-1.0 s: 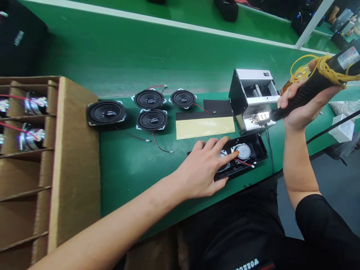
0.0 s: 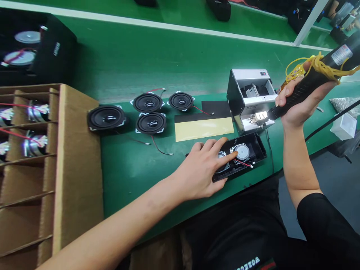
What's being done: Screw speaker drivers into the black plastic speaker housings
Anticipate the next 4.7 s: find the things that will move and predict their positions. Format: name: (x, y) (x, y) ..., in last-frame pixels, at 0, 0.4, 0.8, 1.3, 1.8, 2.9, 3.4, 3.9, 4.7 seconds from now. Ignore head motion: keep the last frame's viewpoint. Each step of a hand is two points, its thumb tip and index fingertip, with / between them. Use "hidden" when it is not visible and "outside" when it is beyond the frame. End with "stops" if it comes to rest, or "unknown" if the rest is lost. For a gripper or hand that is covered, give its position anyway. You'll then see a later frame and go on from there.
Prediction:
black electric screwdriver with yellow cord: (314, 83) (316, 83) (314, 82) (306, 64) (315, 73) (312, 77) (294, 114) (274, 155) (265, 150)
left hand: (224, 177)/(236, 154) (224, 177)/(236, 154) (224, 177)/(236, 154) (223, 176)/(236, 153) (223, 175)/(235, 153) (223, 176)/(236, 153) (217, 183)/(225, 158) (220, 179)/(228, 157) (222, 180)/(229, 157)
right hand: (337, 79)/(294, 88) (337, 77)/(295, 95) (336, 79)/(294, 89) (319, 68)/(289, 74) (338, 67)/(297, 75) (326, 77)/(291, 95) unknown

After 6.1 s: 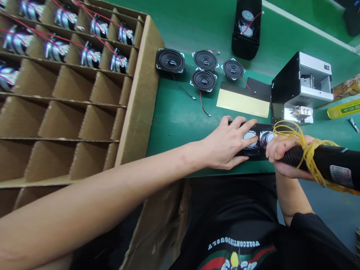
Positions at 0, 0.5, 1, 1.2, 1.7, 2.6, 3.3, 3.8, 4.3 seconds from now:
black electric screwdriver with yellow cord: (318, 160) outside outside outside outside outside (297, 134) (299, 129) (296, 144)
left hand: (245, 156)/(256, 139) (242, 151)/(254, 138) (239, 151)/(253, 137) (238, 151)/(252, 137) (232, 151)/(252, 136) (236, 156)/(253, 135) (238, 156)/(256, 137) stops

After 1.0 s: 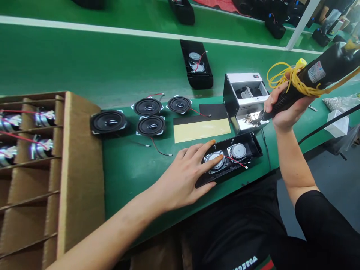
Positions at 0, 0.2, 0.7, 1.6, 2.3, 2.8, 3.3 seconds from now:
black electric screwdriver with yellow cord: (304, 84) (302, 88) (298, 96) (312, 128) (207, 166) (217, 155) (233, 162)
right hand: (312, 95)/(283, 89) (312, 100)/(277, 94) (305, 108)/(273, 103) outside/(295, 110) (228, 186)/(197, 162) (228, 174)/(211, 164) (234, 183)/(215, 170)

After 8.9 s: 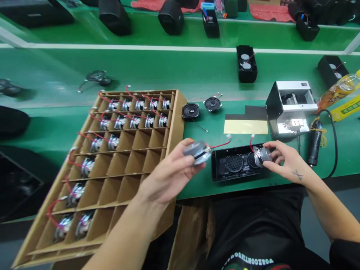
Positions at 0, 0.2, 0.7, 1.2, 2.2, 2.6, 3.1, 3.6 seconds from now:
speaker driver with wire: (198, 152) (225, 166) (238, 161) (235, 163) (237, 164) (237, 163) (235, 161) (236, 164)
speaker driver with wire: (262, 156) (260, 158) (256, 158) (256, 159) (256, 159) (256, 159) (252, 157) (257, 160)
left hand: (198, 154)/(200, 141) (229, 174)/(229, 155) (232, 167)/(240, 155) (233, 168)/(235, 161) (234, 170)/(239, 158) (233, 171)/(239, 157) (234, 167)/(239, 155) (217, 168)/(220, 152)
right hand: (264, 163)/(262, 149) (263, 163)/(258, 151) (257, 166)/(253, 153) (259, 165)/(256, 152) (258, 164)/(256, 152) (260, 164)/(256, 153) (256, 165)/(254, 151) (261, 167)/(258, 155)

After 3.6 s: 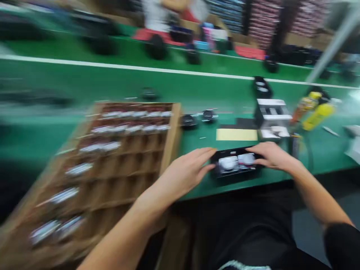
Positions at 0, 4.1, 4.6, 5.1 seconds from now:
black plastic speaker housing: (236, 163) hidden (229, 166) (229, 166)
cardboard divider tray of speaker drivers: (104, 176) outside hidden hidden
left hand: (212, 165)/(214, 155) outside unknown
right hand: (250, 165)/(247, 156) outside unknown

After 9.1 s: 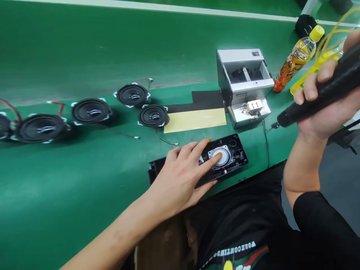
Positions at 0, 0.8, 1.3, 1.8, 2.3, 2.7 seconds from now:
black electric screwdriver with yellow cord: (329, 90) (286, 61) (268, 80) (254, 96) (241, 109) (246, 104)
left hand: (213, 173)/(220, 156) (222, 168)/(230, 149) (219, 176)/(231, 158) (221, 175)/(232, 156) (219, 175)/(230, 156) (223, 175)/(231, 155)
right hand: outside/(338, 44) outside/(271, 81) unknown

